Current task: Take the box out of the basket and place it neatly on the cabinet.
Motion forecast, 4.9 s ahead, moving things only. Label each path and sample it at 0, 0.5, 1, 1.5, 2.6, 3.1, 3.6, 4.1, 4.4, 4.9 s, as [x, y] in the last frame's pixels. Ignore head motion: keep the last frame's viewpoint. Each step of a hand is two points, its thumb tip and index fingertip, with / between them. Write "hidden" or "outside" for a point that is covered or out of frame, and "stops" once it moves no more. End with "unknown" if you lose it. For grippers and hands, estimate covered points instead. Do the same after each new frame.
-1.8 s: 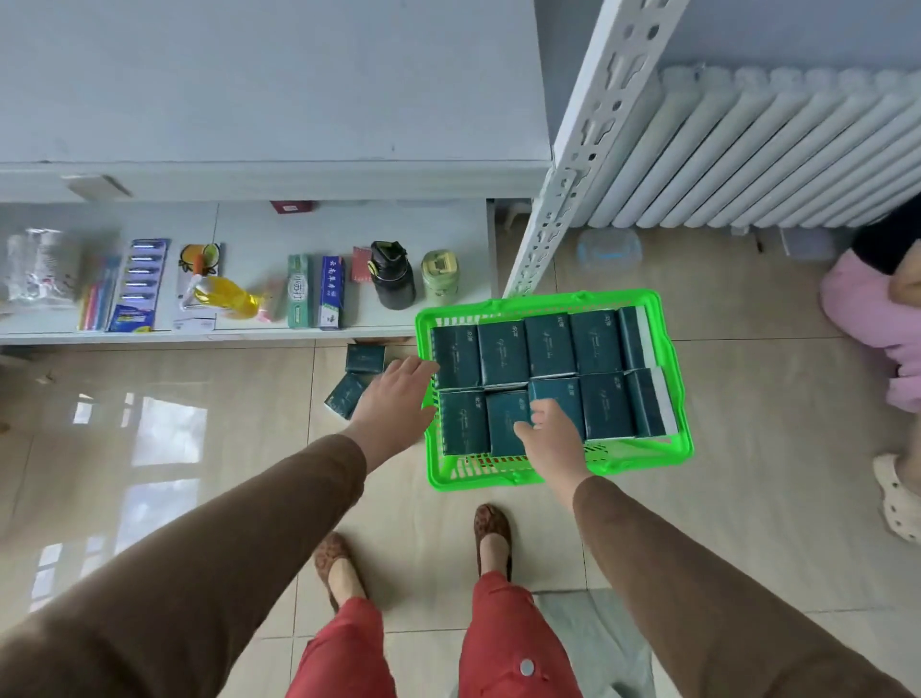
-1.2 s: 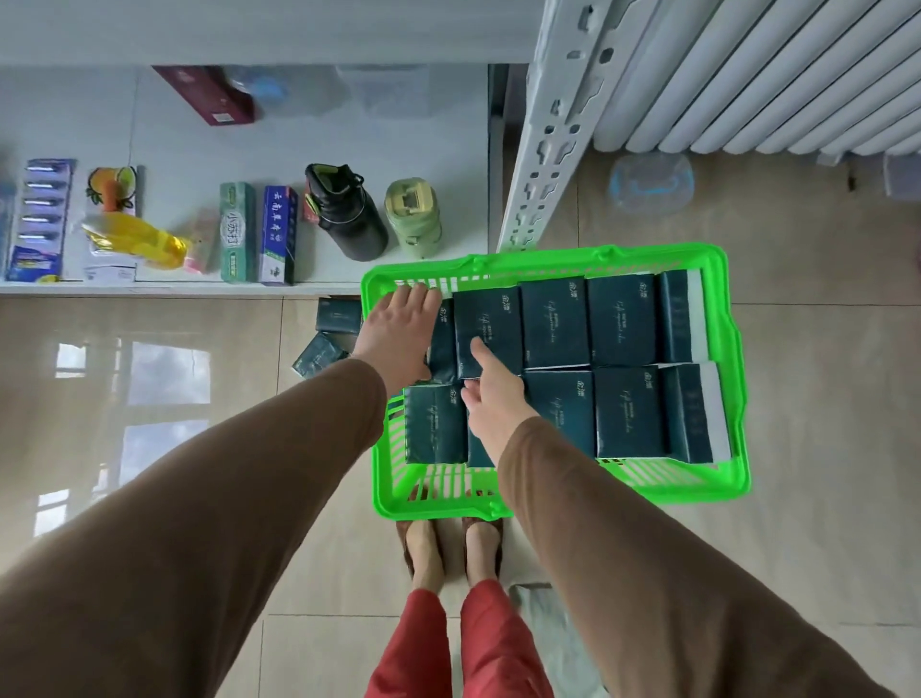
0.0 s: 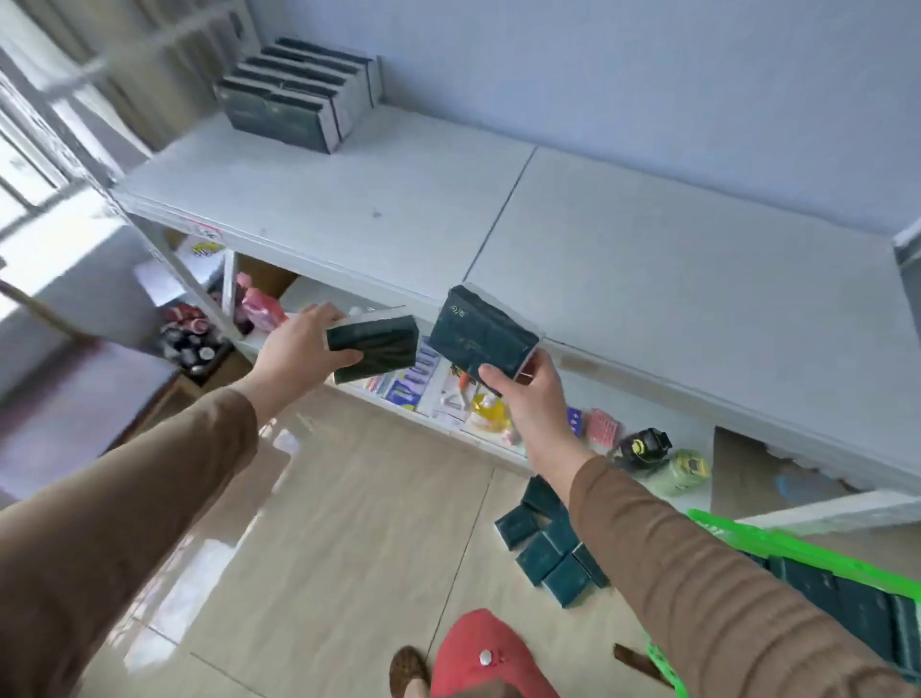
dark green tissue pack: [374, 345] [248, 192] [238, 139] [255, 134] hidden hidden hidden hidden hidden hidden
dark green tissue pack: [484, 334] [342, 177] [283, 142] [280, 126] [288, 133] stops
dark green tissue pack: [801, 591] [801, 591] [801, 591] [801, 591] [801, 591] [801, 591] [801, 591] [804, 603] [790, 599] [687, 504]
dark green tissue pack: [803, 665] [803, 665] [803, 665] [803, 665] [803, 665] [803, 665] [803, 665] [804, 664] [804, 659] [792, 555]
left hand: [359, 355]/[341, 322] [223, 189]/[212, 163] [207, 126]/[206, 106] [221, 117]/[217, 90] [454, 324]/[470, 305] [624, 470]/[639, 455] [778, 577]/[791, 559] [784, 580]/[830, 582] [776, 578]/[787, 577] [675, 524]/[662, 491]
right hand: [483, 371]/[509, 365] [347, 201]/[375, 197] [292, 162]/[316, 160] [287, 147]/[311, 142] [512, 374]/[521, 362] [699, 537]/[715, 532] [791, 669]/[788, 691] [801, 661]/[784, 683] [813, 666]/[794, 683] [788, 557]/[791, 569]

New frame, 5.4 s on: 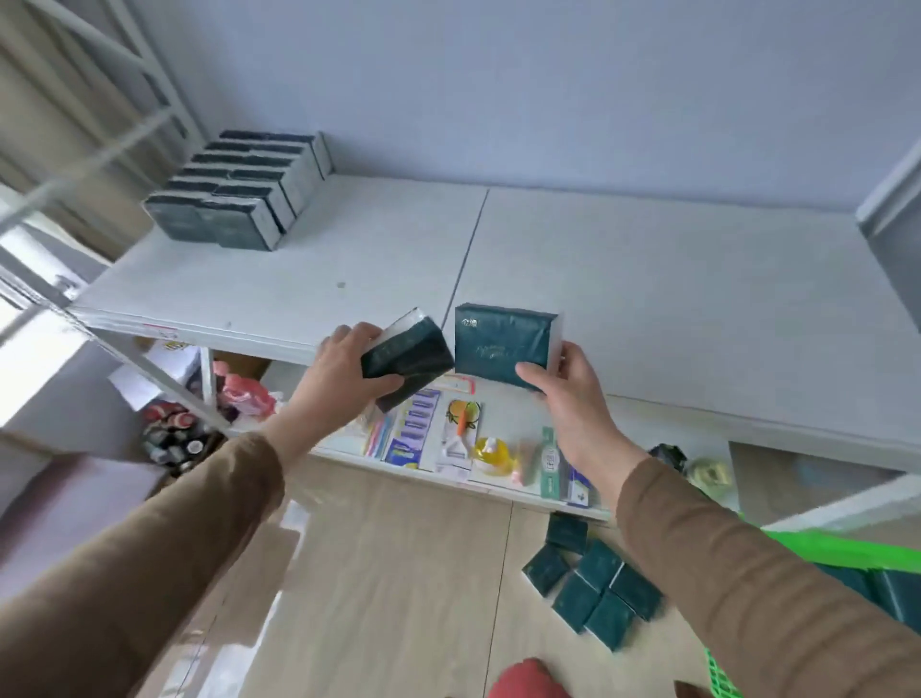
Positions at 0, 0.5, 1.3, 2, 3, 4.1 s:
dark green tissue pack: [409, 358] [357, 210] [349, 154] [340, 146] stops
dark green tissue pack: [507, 344] [430, 194] [392, 158] stops
left hand: [396, 378]/[383, 338] [345, 218]/[335, 190] [328, 161]/[328, 136] [368, 200]/[366, 177] [642, 562]/[641, 527] [908, 594]/outside
right hand: [518, 370]/[532, 354] [438, 204]/[458, 203] [406, 177]/[417, 172] [440, 215]/[446, 200] [769, 600]/[770, 567] outside

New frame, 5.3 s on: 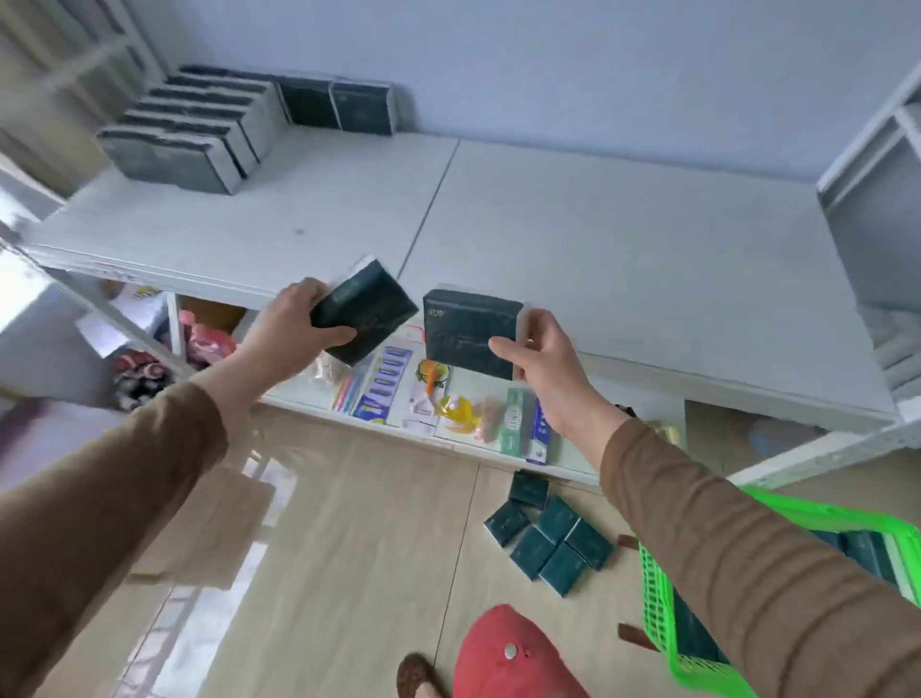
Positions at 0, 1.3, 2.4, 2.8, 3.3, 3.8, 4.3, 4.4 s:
dark green tissue pack: [366, 309] [299, 99] [290, 97] stops
dark green tissue pack: [473, 332] [352, 114] stops
dark green tissue pack: [876, 560] [876, 560] [876, 560] [876, 560] [876, 560] [884, 568] [882, 579] [900, 567]
dark green tissue pack: [908, 645] [908, 645] [908, 645] [908, 645] [908, 645] [902, 634] [900, 635] outside
left hand: [350, 333]/[333, 310] [287, 115]/[288, 84] [434, 272]/[434, 250] [559, 416]/[562, 392] [736, 572]/[736, 542] [845, 558]/[888, 551] [894, 558]/[892, 558] [881, 557]/[899, 539]
right hand: [492, 343]/[512, 328] [367, 133]/[390, 124] [507, 275]/[506, 252] [648, 449]/[650, 427] [837, 617]/[841, 594] [906, 669]/outside [907, 667]/outside outside

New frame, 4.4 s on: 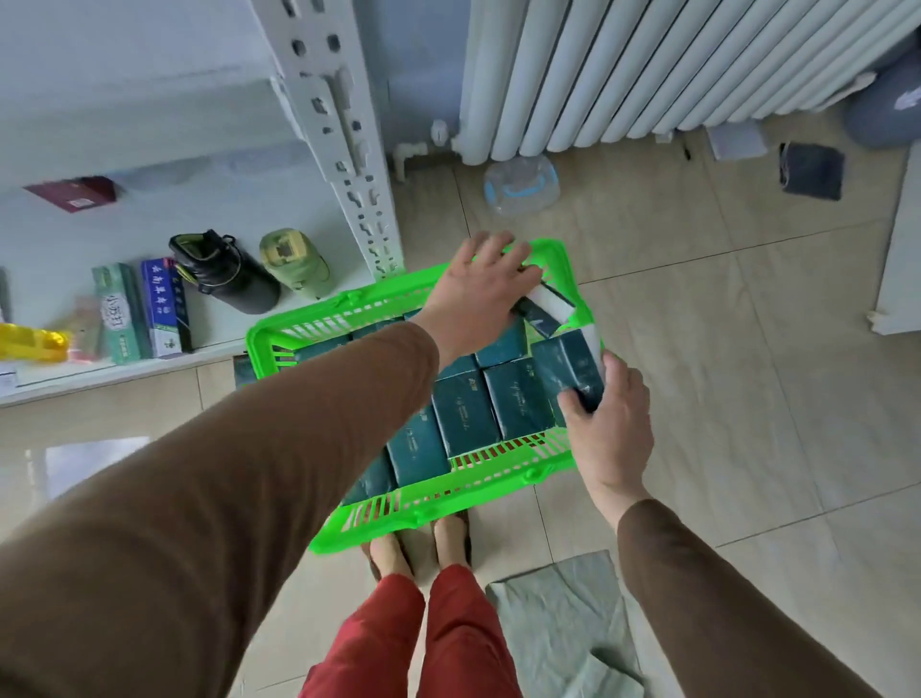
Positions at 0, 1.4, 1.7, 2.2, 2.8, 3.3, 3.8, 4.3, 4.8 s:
dark green tissue pack: [541, 305] hidden outside outside outside stops
dark green tissue pack: [570, 371] hidden outside outside outside stops
dark green tissue pack: [322, 347] [322, 347] [322, 347] [322, 347] [322, 347] [322, 347] [322, 347] [322, 347] [339, 385]
dark green tissue pack: [368, 479] [368, 479] [368, 479] [368, 479] [368, 479] [368, 479] [368, 479] [368, 479] [351, 451]

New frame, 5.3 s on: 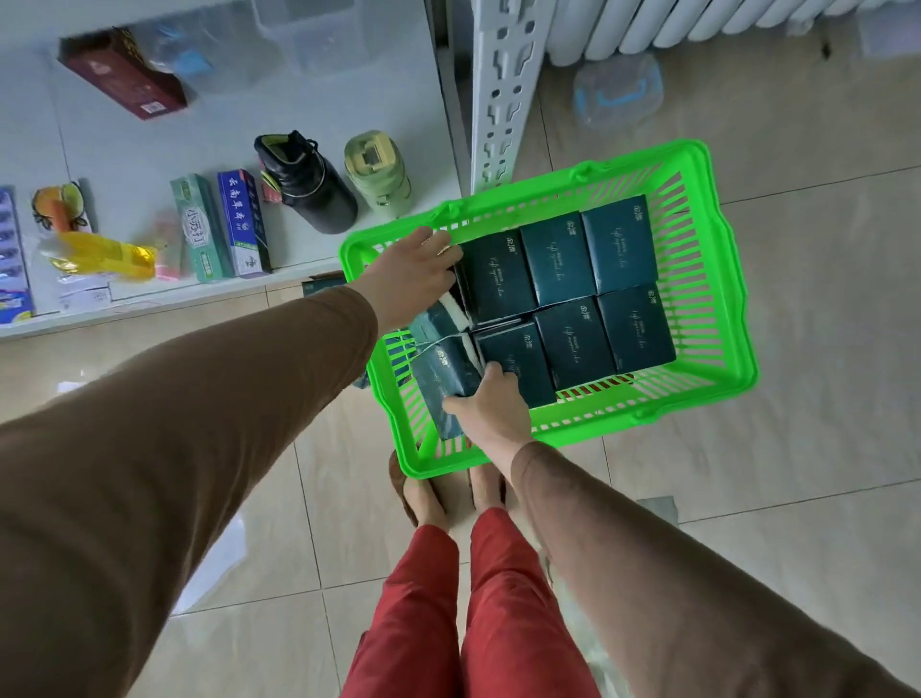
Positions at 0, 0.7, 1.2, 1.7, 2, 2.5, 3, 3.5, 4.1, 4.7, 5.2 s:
dark green tissue pack: [439, 311] outside outside outside outside outside outside stops
dark green tissue pack: [448, 380] outside hidden outside outside outside stops
dark green tissue pack: [497, 276] [497, 276] [497, 276] [497, 276] [497, 276] [497, 276] [497, 276] [497, 276] [497, 276] [495, 303] [323, 270]
dark green tissue pack: [520, 363] [520, 363] [520, 363] [520, 363] [520, 363] [520, 363] [520, 363] [520, 363] [520, 363] [497, 370] [438, 356]
left hand: [419, 283]/[427, 287] outside unknown
right hand: [448, 401]/[478, 383] outside unknown

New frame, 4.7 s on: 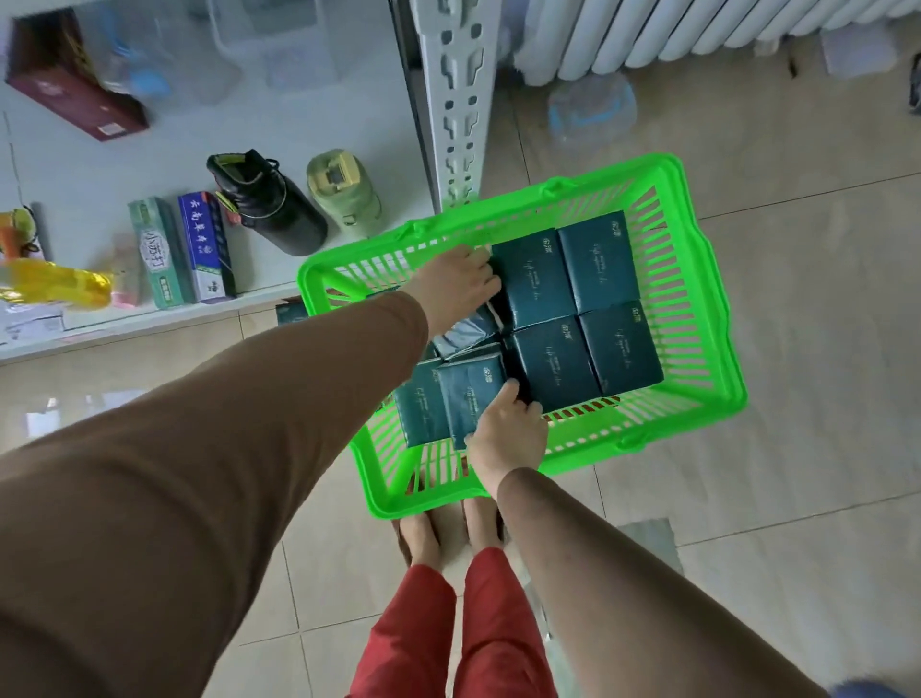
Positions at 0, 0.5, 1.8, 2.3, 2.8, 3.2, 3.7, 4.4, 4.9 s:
dark green tissue pack: [468, 325] [261, 297] hidden hidden hidden hidden hidden hidden hidden
dark green tissue pack: [473, 396] [398, 387] hidden outside outside outside outside hidden hidden
left hand: [460, 293]/[483, 281] [263, 336]/[213, 287] unknown
right hand: [484, 425]/[513, 388] [415, 425]/[437, 368] unknown

